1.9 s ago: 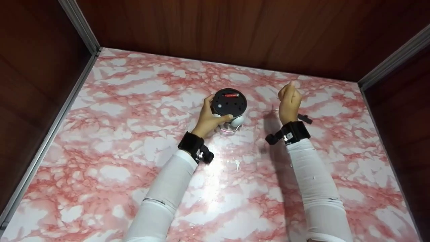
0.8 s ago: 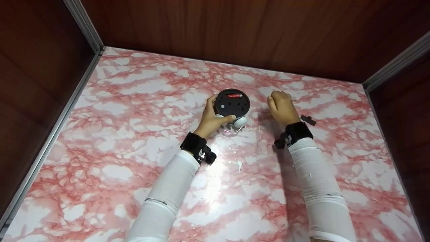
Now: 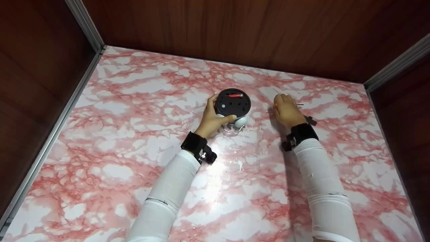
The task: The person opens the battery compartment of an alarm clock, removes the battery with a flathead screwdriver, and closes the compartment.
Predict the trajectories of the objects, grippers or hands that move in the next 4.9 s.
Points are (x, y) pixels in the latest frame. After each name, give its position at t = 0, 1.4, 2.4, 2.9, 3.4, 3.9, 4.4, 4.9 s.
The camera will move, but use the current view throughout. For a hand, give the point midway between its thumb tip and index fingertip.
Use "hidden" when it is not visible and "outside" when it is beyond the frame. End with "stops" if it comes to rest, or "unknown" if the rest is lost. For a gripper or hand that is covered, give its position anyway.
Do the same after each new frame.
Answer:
right hand: (278, 103) (278, 103) (276, 104) (276, 104) (277, 103) (275, 102) (264, 95) (250, 92)

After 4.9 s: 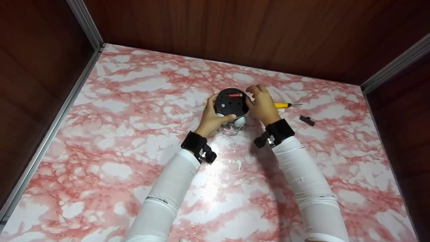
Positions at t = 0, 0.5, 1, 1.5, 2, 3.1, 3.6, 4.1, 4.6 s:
right hand: (249, 92) (242, 92) (238, 90) (237, 92) (235, 91) (236, 87) stops

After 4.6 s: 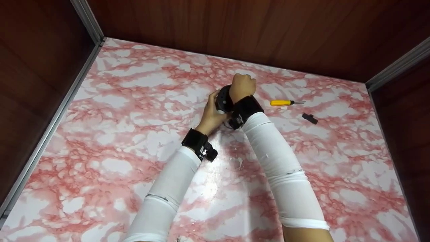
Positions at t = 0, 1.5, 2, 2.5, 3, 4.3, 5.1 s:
right hand: (240, 81) (241, 86) (241, 84) (241, 85) (247, 85) (275, 86) (280, 85)

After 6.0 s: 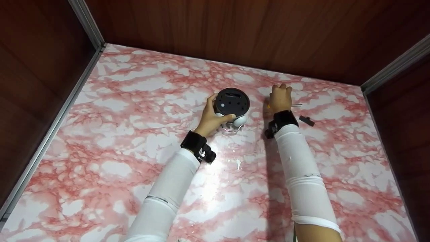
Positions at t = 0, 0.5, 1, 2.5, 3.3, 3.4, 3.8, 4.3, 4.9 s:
right hand: (276, 91) (275, 94) (273, 94) (276, 94) (293, 101) (297, 103) (309, 111) (308, 116) (310, 116)

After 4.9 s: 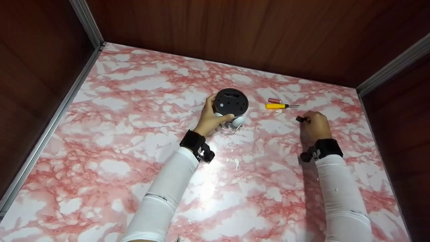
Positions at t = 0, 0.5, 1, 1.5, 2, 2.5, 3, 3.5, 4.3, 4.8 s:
black battery cover: (303, 120) (304, 122) (299, 121) (287, 117) (277, 113) (267, 104) (259, 98) (253, 96) (241, 94) (235, 94)
right hand: (307, 117) (308, 117) (303, 115) (291, 111) (281, 107) (272, 99) (264, 93) (259, 90) (245, 88) (239, 88)

